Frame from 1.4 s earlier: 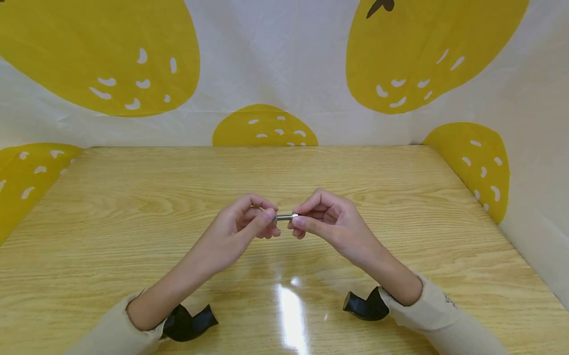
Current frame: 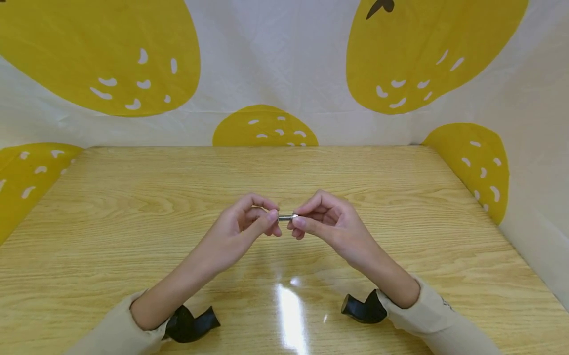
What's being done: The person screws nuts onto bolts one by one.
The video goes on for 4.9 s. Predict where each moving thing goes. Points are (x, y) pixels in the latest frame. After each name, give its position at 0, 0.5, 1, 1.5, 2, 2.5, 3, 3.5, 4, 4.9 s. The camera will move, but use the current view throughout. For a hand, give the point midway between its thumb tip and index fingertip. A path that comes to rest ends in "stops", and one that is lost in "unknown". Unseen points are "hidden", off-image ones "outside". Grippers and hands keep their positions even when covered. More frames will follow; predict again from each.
left hand: (275, 215) (278, 216) (280, 221) (277, 214) (280, 212) (283, 221) (282, 216) (286, 215) (284, 222) (284, 225)

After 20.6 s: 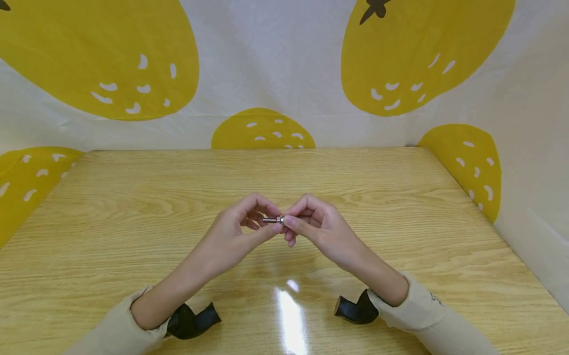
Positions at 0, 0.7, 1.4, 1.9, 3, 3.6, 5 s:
silver socket-head bolt: (275, 219) (274, 220) (274, 220) (275, 221) (323, 204) (326, 211) (326, 214)
small silver hex nut: (278, 219) (279, 220) (278, 219) (280, 220) (325, 204) (330, 212) hidden
left hand: (280, 223) (279, 222) (278, 222) (280, 225) (264, 216) stops
right hand: (283, 221) (283, 222) (283, 223) (283, 222) (329, 207) (332, 213) (313, 205)

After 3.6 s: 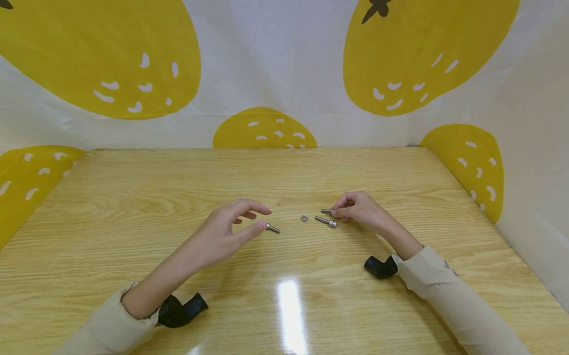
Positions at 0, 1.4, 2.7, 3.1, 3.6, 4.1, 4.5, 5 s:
silver socket-head bolt: (272, 229) (272, 229) (273, 231) (273, 232) (280, 223) (305, 209) (326, 208) (330, 211)
left hand: (267, 221) (265, 219) (259, 221) (259, 222) (256, 219) (265, 214) (284, 211) (303, 217)
right hand: (333, 213) (314, 205) (265, 229) (266, 230) (278, 218) (310, 208) (331, 209) (335, 213)

